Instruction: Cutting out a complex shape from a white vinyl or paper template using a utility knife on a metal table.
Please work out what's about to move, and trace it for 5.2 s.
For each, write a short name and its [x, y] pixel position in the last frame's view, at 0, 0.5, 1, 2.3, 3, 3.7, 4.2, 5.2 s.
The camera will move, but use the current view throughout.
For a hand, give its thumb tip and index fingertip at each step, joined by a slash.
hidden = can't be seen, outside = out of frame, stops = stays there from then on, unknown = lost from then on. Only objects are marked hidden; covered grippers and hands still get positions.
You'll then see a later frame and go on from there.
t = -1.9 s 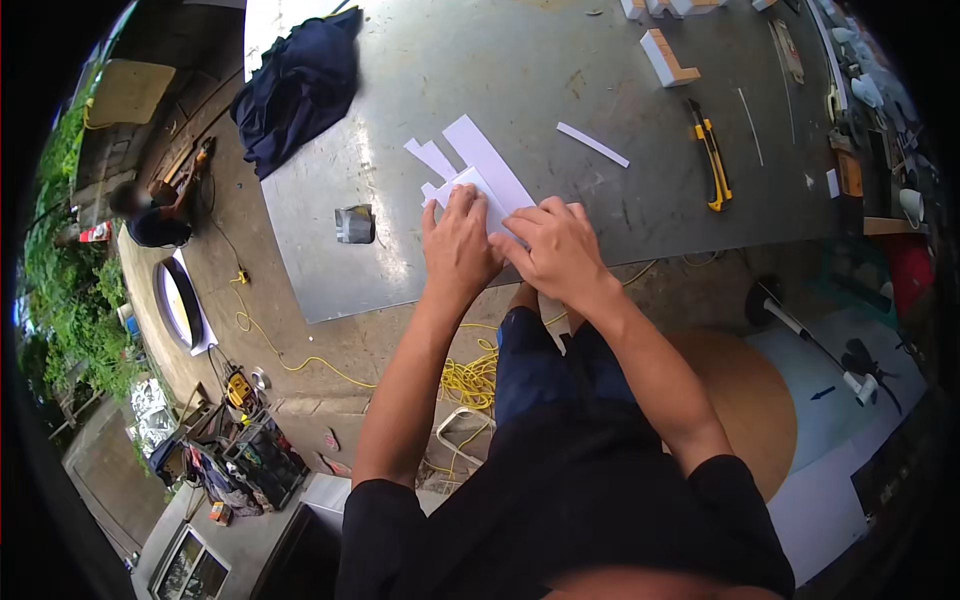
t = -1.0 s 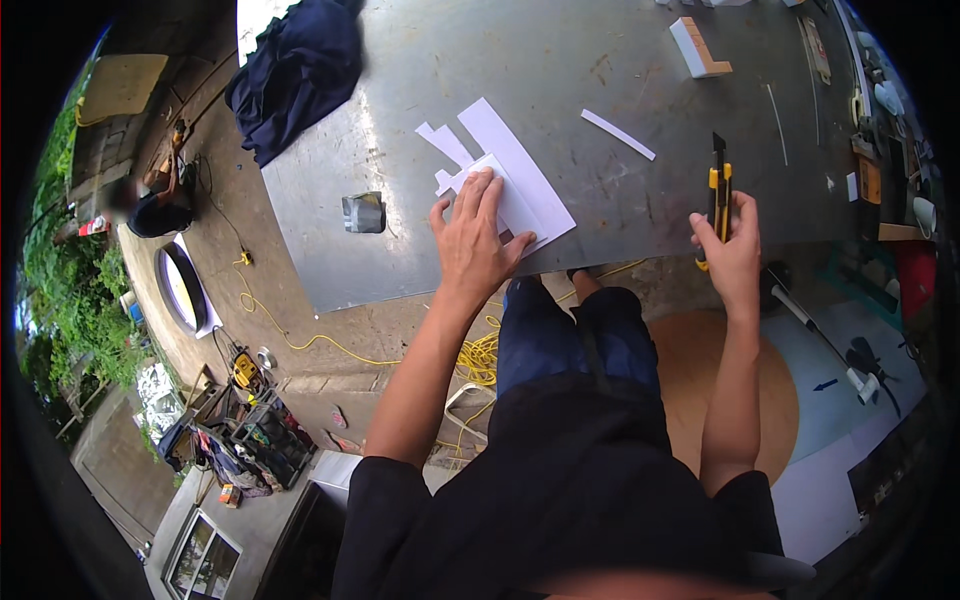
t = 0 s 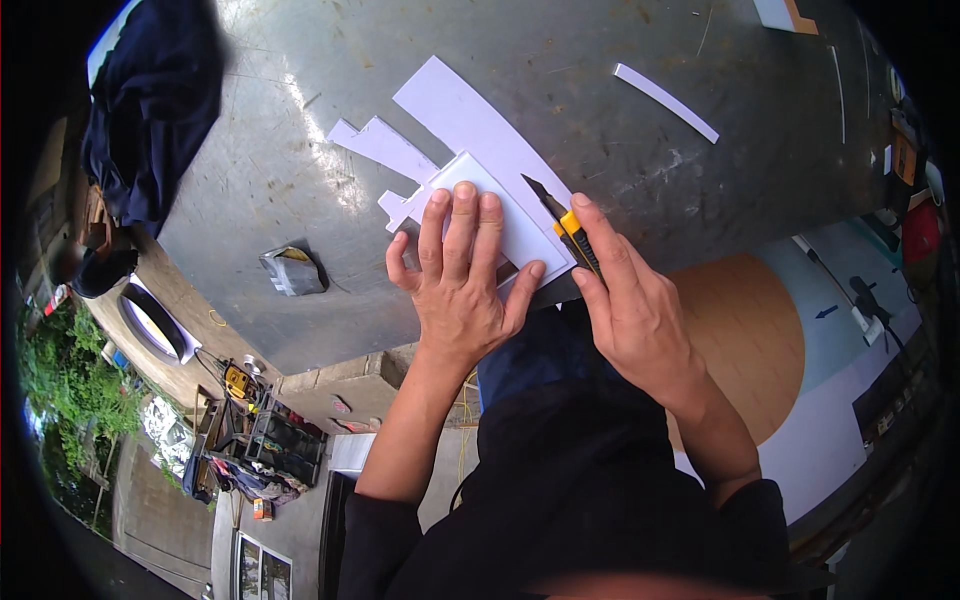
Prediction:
yellow and black utility knife: [578, 240] [547, 233] [536, 231] [522, 231] [551, 250] [546, 249] [556, 263] [583, 284]
small white rectangular straightedge: [510, 217] [512, 217] hidden [521, 208] [490, 190] [504, 207] [505, 212] hidden
right hand: [578, 272]/[581, 192] [568, 265]/[536, 198] [561, 266]/[529, 196] [564, 256]/[529, 182] [553, 273]/[523, 188] [561, 283]/[538, 206] [576, 298]/[552, 233] [582, 317]/[559, 253]

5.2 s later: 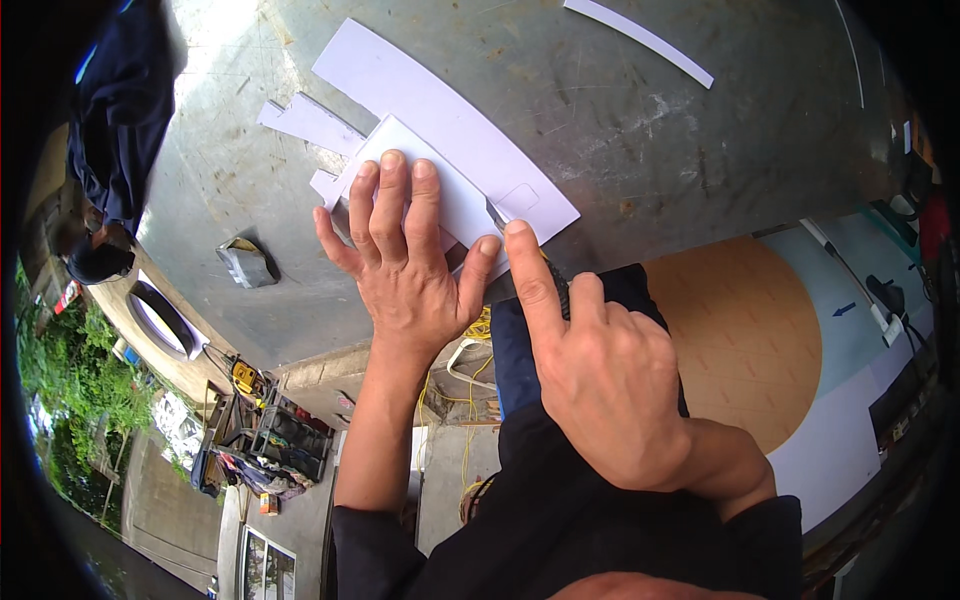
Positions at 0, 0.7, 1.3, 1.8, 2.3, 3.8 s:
yellow and black utility knife: [543, 267] [547, 273] [525, 246] [477, 188] [466, 193] [510, 237]
right hand: [554, 309]/[521, 231] [559, 316]/[524, 234] [558, 309]/[523, 206] [521, 249]/[474, 143] [513, 256]/[463, 155] [551, 297]/[516, 208]

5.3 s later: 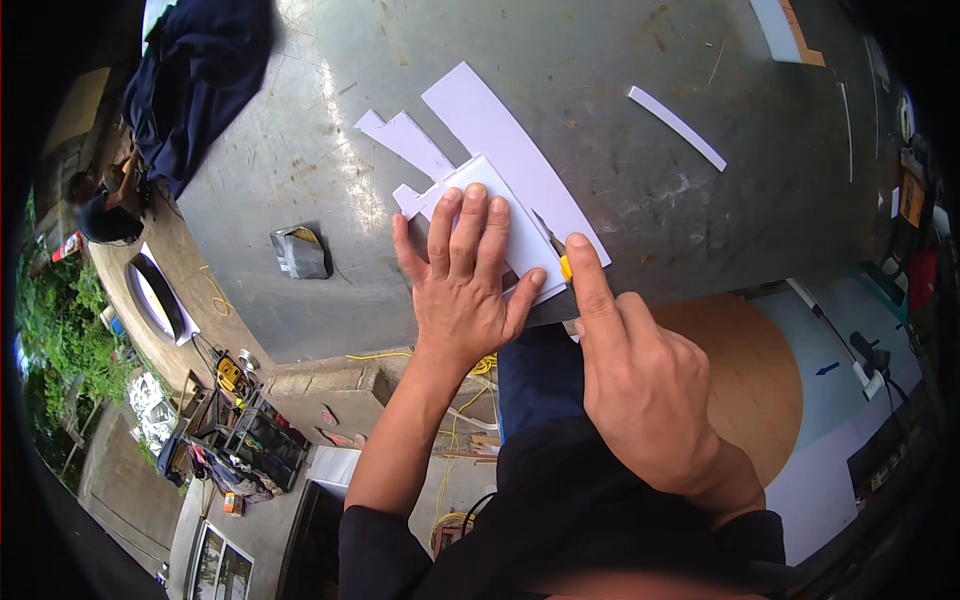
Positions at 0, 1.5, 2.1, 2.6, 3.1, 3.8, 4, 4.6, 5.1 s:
yellow and black utility knife: [570, 276] [538, 227] [547, 240] [552, 252] [569, 279] [568, 280] [576, 297] [533, 229] [546, 243]
right hand: [590, 331]/[575, 242] [564, 283]/[545, 196] [559, 282]/[537, 197] [576, 310]/[559, 232] [597, 335]/[577, 260] [599, 336]/[579, 260] [596, 342]/[578, 256] [560, 283]/[538, 198] [558, 287]/[538, 205]

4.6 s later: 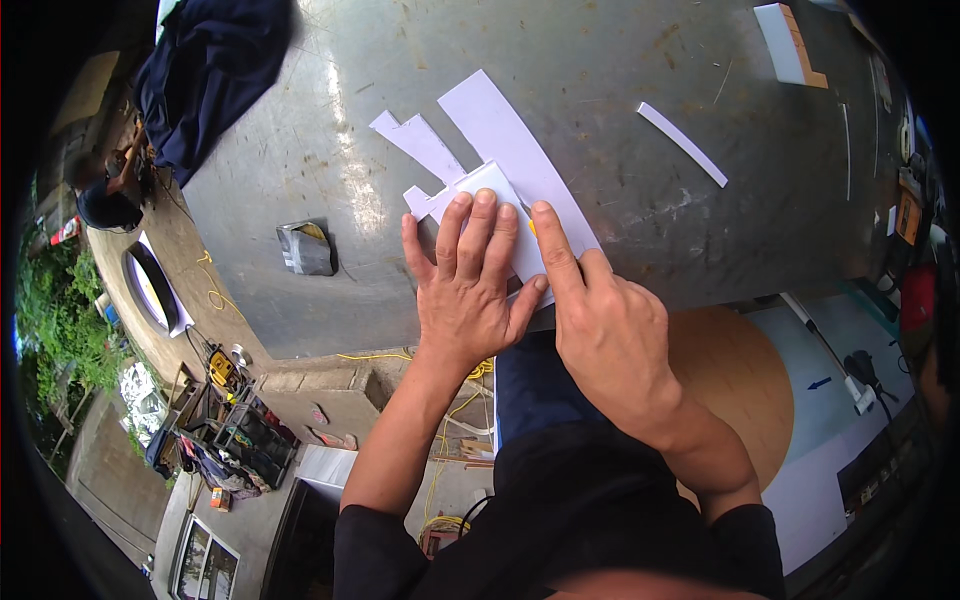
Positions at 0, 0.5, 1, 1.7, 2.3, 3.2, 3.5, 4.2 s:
yellow and black utility knife: [537, 235] [549, 250] [550, 249] [570, 283] [577, 294] [772, 199] [783, 221] [783, 221]
small white rectangular straightedge: hidden hidden hidden [523, 231] [520, 232] [503, 232] [494, 232] [515, 243]
right hand: [560, 289]/[543, 206] [558, 293]/[542, 213] [565, 302]/[553, 224] [591, 339]/[581, 267] [600, 345]/[593, 269] [761, 204]/[797, 178] [630, 288]/[665, 238] [540, 310]/[597, 204]

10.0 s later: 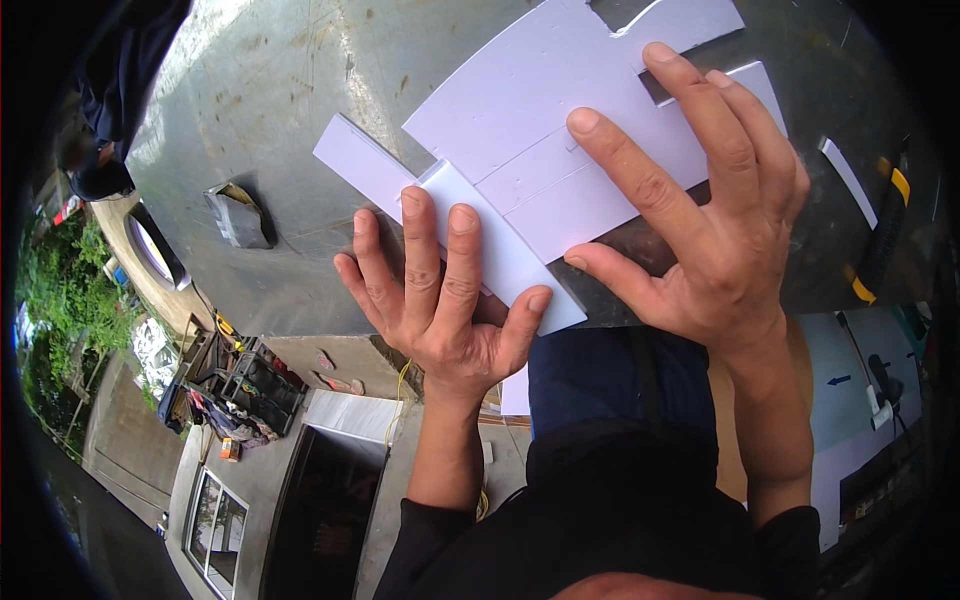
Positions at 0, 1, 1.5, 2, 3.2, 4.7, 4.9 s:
large notched white sheet: [547, 135] [561, 120] stops
small white rectangular straightedge: [495, 247] [501, 237] [499, 231] [510, 229] [495, 243] stops
left hand: [549, 284]/[464, 197] [538, 259]/[478, 185] [509, 252]/[478, 185] [518, 238]/[468, 179] [550, 296]/[471, 208] stops
right hand: [579, 250]/[585, 129] [571, 291]/[537, 249] [554, 286]/[532, 236] [832, 204]/[883, 186] [553, 320]/[547, 255] stops

